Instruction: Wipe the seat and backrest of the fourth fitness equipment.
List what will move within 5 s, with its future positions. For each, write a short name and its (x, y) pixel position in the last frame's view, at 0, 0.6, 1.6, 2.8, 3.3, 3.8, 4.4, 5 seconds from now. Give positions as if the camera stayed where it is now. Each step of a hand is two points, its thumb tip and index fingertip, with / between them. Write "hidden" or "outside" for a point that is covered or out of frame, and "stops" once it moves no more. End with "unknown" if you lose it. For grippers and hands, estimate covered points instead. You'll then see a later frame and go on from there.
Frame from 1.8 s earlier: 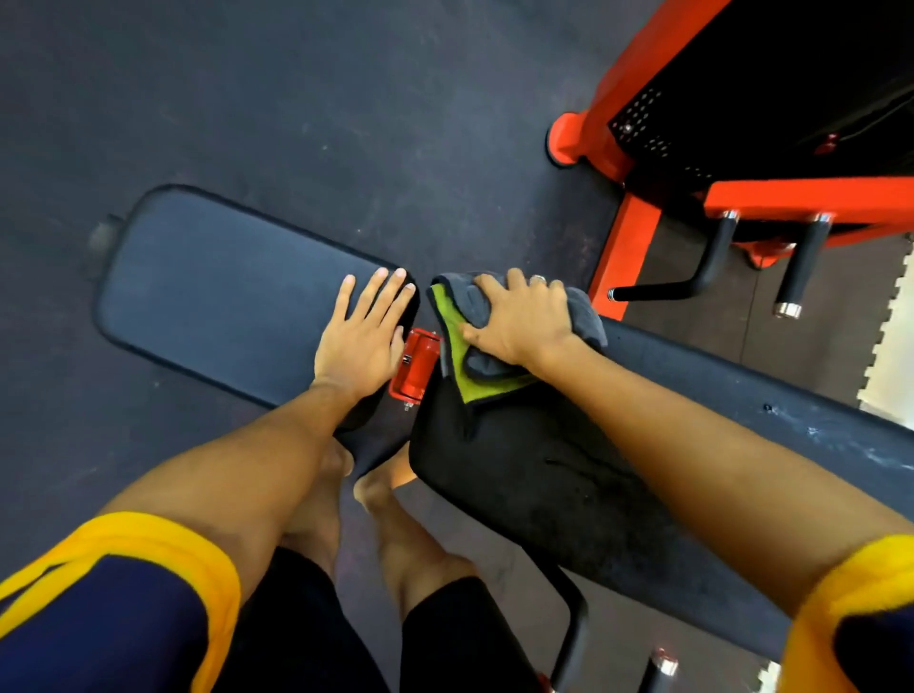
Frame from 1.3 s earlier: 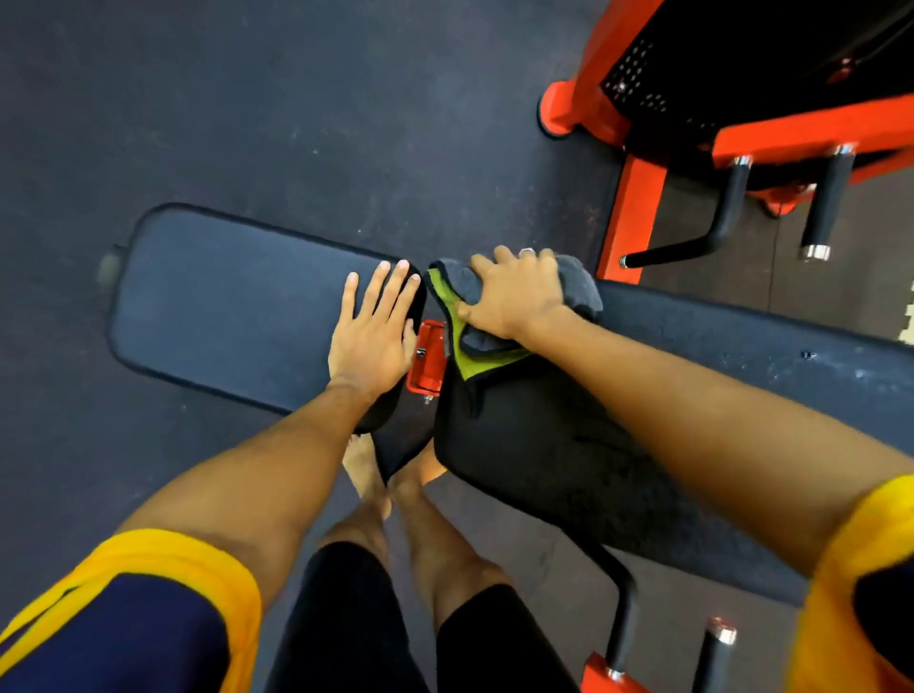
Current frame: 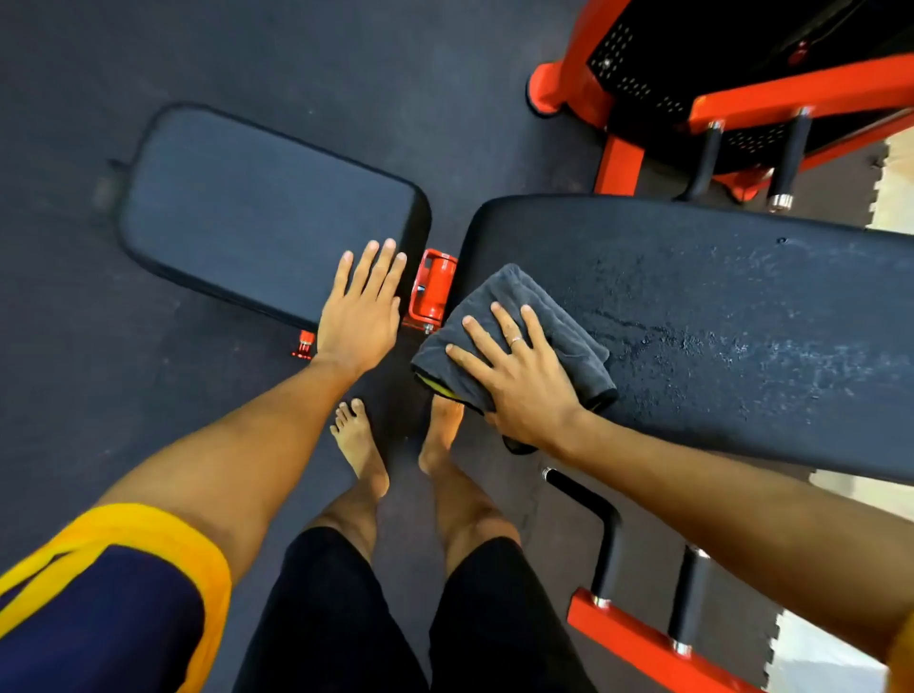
gray and green cleaning cloth: (514, 351) (532, 361) (576, 238) (598, 217) (634, 241) (648, 263) (659, 349) (623, 368)
left hand: (392, 297)/(392, 249) (393, 298)/(392, 251) (466, 296)/(458, 261) (519, 270)/(513, 222) (527, 262)/(514, 221) (522, 263)/(517, 221) (518, 301)/(510, 261) (521, 300)/(510, 262)
right hand: (479, 402)/(454, 338) (517, 415)/(470, 368) (527, 253)/(533, 199) (547, 208)/(567, 189) (574, 250)/(588, 191) (576, 274)/(603, 202) (582, 379)/(615, 295) (581, 409)/(566, 349)

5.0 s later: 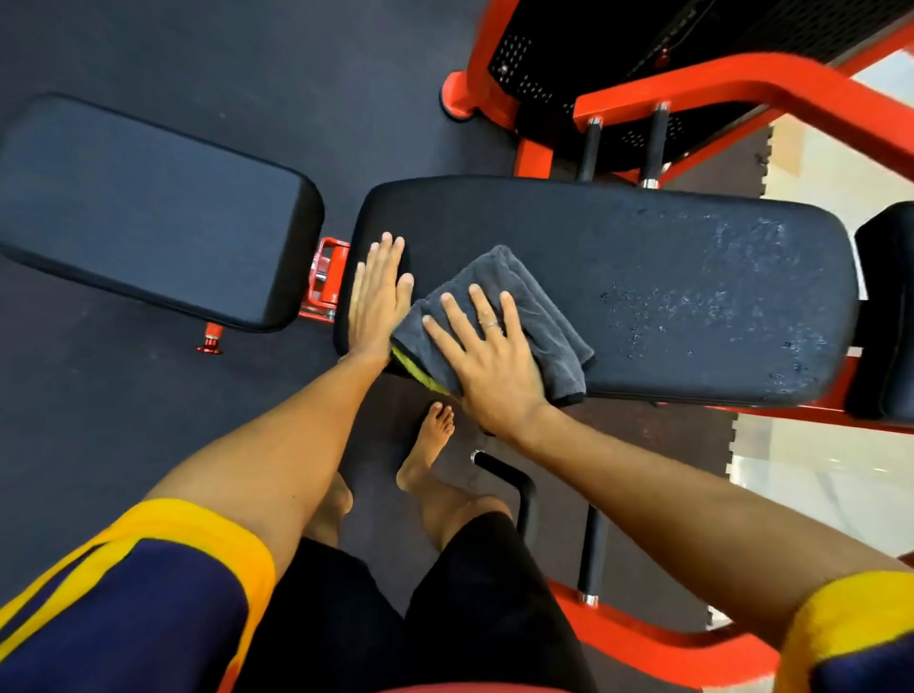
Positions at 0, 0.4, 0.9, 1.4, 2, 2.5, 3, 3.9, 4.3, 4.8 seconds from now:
gray and green cleaning cloth: (493, 329) (596, 343) (636, 307) (605, 233) (596, 223) (576, 201) (643, 224) (746, 337) (779, 311) (767, 262)
left hand: (404, 275)/(393, 241) (401, 276)/(391, 240) (429, 296)/(415, 258) (461, 308)/(447, 268) (504, 267)/(499, 227) (533, 254)/(508, 206) (530, 236)/(513, 192) (625, 211)/(623, 183) (694, 202)/(690, 196) (662, 223)/(671, 202)
right hand: (460, 371)/(440, 315) (558, 394)/(547, 321) (581, 339)/(597, 264) (559, 257)/(566, 198) (558, 227)/(570, 171) (539, 192)/(548, 166) (590, 223)/(616, 178) (683, 329)/(761, 285) (726, 313)/(822, 272) (729, 231)/(777, 208)

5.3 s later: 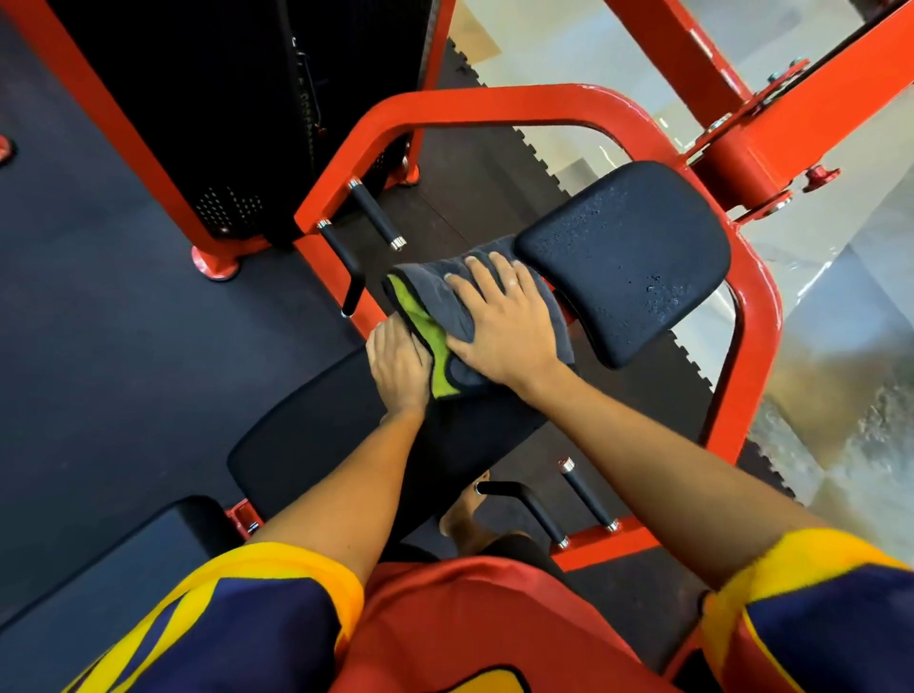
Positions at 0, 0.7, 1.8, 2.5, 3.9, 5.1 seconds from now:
gray and green cleaning cloth: (477, 317) (520, 363) (538, 388) (615, 402) (670, 258) (689, 250)
left hand: (408, 333)/(408, 327) (411, 324)/(412, 309) (470, 294)/(467, 271) (475, 295)/(467, 269) (502, 280)/(474, 264) (509, 290)/(470, 267)
right hand: (448, 330)/(460, 284) (497, 375)/(517, 323) (528, 379)/(605, 382) (608, 407)/(673, 394) (669, 238)/(730, 190) (648, 258)/(675, 186)

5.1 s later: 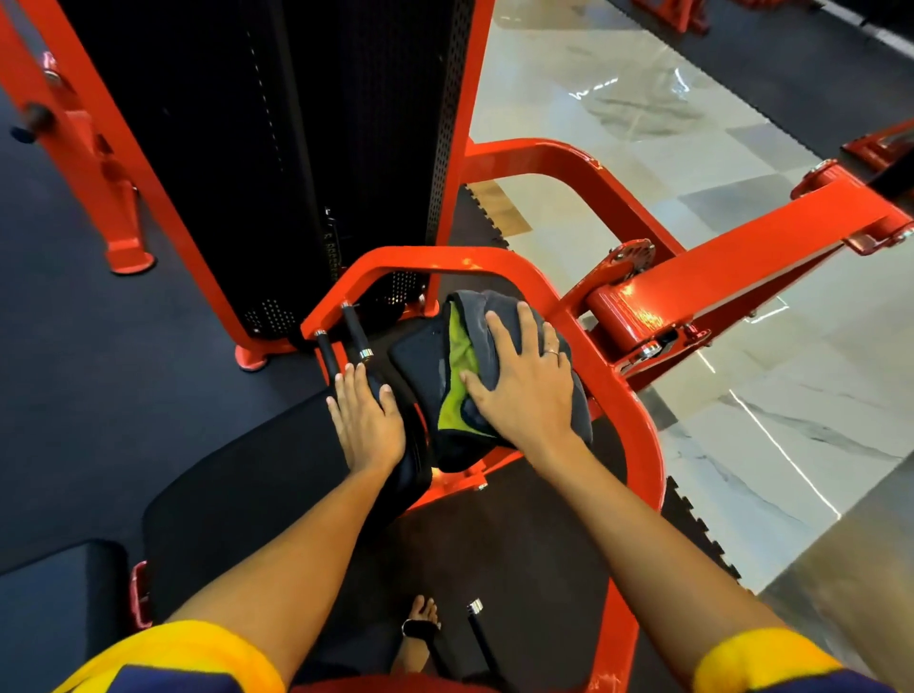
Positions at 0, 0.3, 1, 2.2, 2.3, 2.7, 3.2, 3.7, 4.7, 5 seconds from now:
gray and green cleaning cloth: (508, 370) (480, 335) (446, 338) (434, 350) (450, 374) (454, 370) (474, 418) (489, 402) (462, 331) (432, 343)
left hand: (378, 388)/(352, 366) (377, 387)/(354, 366) (376, 388)/(353, 368) (366, 394)/(345, 367) (368, 399)/(348, 366) (368, 394)/(351, 365) (390, 391)/(378, 358) (387, 394)/(380, 363) (386, 392)/(364, 361) (373, 396)/(353, 370)
right hand: (467, 371)/(496, 317) (424, 324)/(447, 296) (389, 349)/(406, 316) (384, 392)/(390, 337) (418, 422)/(409, 365) (399, 400)/(406, 343) (434, 445)/(455, 395) (445, 423)/(461, 382) (407, 340)/(422, 305) (378, 374)/(382, 336)

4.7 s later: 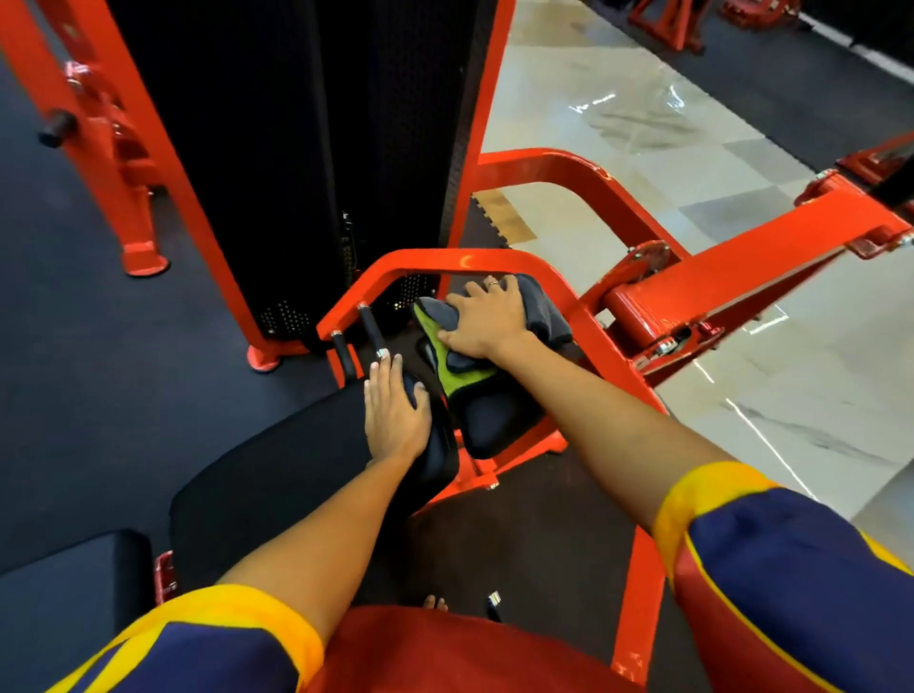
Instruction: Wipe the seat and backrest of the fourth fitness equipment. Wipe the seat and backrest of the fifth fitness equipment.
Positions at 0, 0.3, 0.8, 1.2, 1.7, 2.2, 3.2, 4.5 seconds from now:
gray and green cleaning cloth: (488, 326) (458, 337) (424, 371) (325, 444) outside outside hidden hidden
left hand: (414, 384)/(393, 355) (402, 388)/(381, 363) (372, 391)/(375, 391) (300, 398)/(295, 399) outside unknown
right hand: (437, 333)/(448, 301) (408, 366)/(410, 331) (386, 385)/(377, 360) (299, 461)/(283, 400) (64, 624)/(0, 551) outside unknown

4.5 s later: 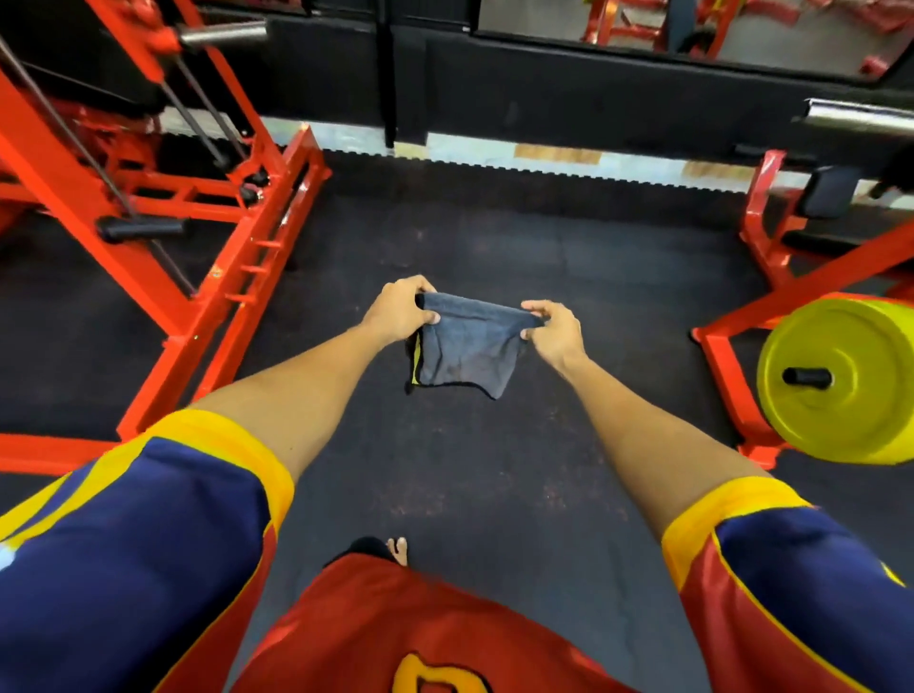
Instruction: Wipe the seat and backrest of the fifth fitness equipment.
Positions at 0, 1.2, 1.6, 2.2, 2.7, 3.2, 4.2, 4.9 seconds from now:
gray and green cleaning cloth: (470, 342) (590, 114) (654, 60) (761, 45) (816, 62) (847, 97) (859, 147) (840, 169)
left hand: (437, 323)/(434, 304) (577, 88)/(581, 79) (646, 29)/(651, 23) (760, 15)/(769, 7) (821, 37)/(829, 30) (853, 76)/(856, 74) (840, 140)/(842, 143) (820, 163)/(819, 170)
right hand: (528, 342)/(524, 314) (630, 125)/(629, 112) (693, 70)/(696, 57) (804, 50)/(806, 38) (845, 70)/(858, 62) (865, 105)/(876, 101) (882, 142)/(890, 147) (835, 160)/(842, 160)

